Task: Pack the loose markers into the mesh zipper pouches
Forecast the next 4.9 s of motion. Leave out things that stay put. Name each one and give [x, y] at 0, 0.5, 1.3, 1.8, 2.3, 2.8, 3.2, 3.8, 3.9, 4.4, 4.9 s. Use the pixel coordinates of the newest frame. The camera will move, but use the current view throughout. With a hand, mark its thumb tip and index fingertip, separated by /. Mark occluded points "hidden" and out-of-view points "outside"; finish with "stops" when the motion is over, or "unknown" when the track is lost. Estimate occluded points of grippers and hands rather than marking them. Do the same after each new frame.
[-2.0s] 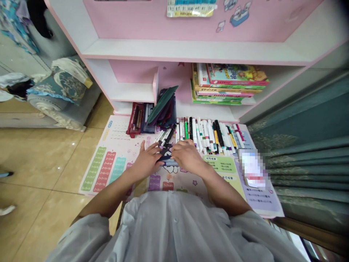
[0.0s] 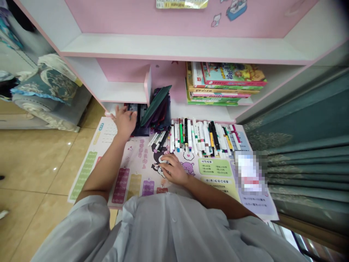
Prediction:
green mesh zipper pouch: [155, 105] [157, 105] [170, 119] [171, 163] [168, 166] [170, 165] [173, 166] stops
left hand: [135, 113]/[135, 116] [152, 117]/[144, 120] [151, 132]/[144, 135] [153, 163]/[149, 165] [160, 167]/[154, 163] [153, 164]/[148, 161] [153, 165]/[148, 163] stops
right hand: [163, 168]/[157, 167] [164, 167]/[158, 166] [167, 169]/[161, 169] [183, 164]/[183, 158] [177, 167]/[177, 167] [171, 167]/[173, 165] [152, 159]/[155, 160] [149, 159]/[151, 162] [148, 159]/[151, 162] [152, 161]/[153, 163] [155, 161]/[155, 164]

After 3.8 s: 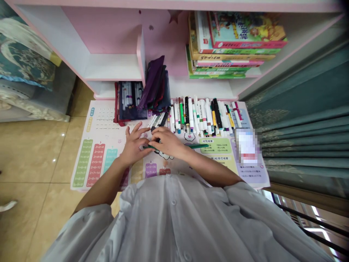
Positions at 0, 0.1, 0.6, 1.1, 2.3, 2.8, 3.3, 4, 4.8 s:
right hand: [149, 142]/[151, 145] [148, 143]/[152, 145] [152, 144]/[153, 146] [155, 144]/[156, 147] [161, 143]/[162, 148] [164, 143]/[165, 147] [166, 143]/[167, 147] [169, 142]/[171, 146] [175, 141]/[177, 146]

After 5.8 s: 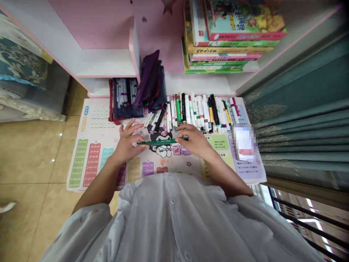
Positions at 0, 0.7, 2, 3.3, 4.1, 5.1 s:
right hand: [177, 138]/[179, 143] [179, 138]/[181, 144] [186, 137]/[188, 143] [193, 136]/[195, 140] [199, 135]/[199, 138] [204, 134]/[204, 136]

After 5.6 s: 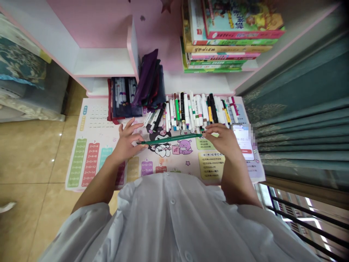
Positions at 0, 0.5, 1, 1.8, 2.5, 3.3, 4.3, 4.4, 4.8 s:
green mesh zipper pouch: [170, 138] [176, 141] [167, 149] [156, 156] [152, 154] stops
black marker: [158, 119] [158, 119] [158, 119] [158, 119] [159, 115] [152, 149] [149, 152] stops
left hand: [148, 145]/[141, 145] [147, 150]/[140, 150] [160, 176]/[152, 162] [149, 145]/[144, 153] [145, 144]/[142, 151] stops
right hand: [203, 133]/[204, 136] [201, 143]/[202, 145] [174, 147]/[182, 154] [163, 132]/[166, 138] [155, 121]/[160, 117] [155, 158]/[159, 162] [155, 121]/[158, 119] [154, 120]/[158, 117] [155, 123]/[159, 115]

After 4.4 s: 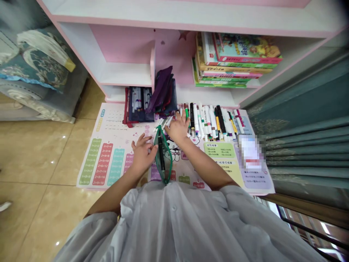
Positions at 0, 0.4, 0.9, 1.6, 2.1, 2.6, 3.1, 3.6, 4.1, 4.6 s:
white marker with black band: [168, 122] [169, 123] [169, 137] [160, 147] [161, 152] stops
white marker: hidden hidden hidden hidden [169, 121] [168, 122] [172, 125] [174, 134] [164, 147] [163, 146]
right hand: [166, 125]/[169, 123] [166, 128]/[170, 122] [170, 147]/[172, 149] [160, 151]/[162, 152] [167, 124]/[169, 124] [168, 125]/[171, 121] [171, 129]/[174, 126] [178, 145]/[180, 149] [168, 156]/[169, 159] [163, 156]/[164, 153]

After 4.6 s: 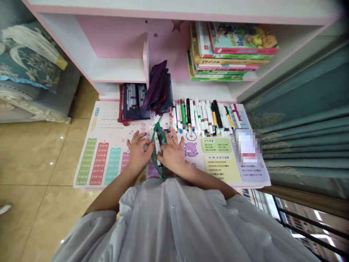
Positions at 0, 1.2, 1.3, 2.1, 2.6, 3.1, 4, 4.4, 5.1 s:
white marker with yellowish tip: hidden [162, 120] [162, 120] [166, 142] [158, 147] [159, 154] stops
right hand: [159, 153]/[160, 151] [161, 122]/[166, 118] [162, 123]/[167, 118] [171, 150]/[173, 152] [161, 154]/[162, 153] [167, 125]/[168, 127] [157, 120]/[165, 116] [159, 122]/[166, 117] [168, 128]/[171, 126]

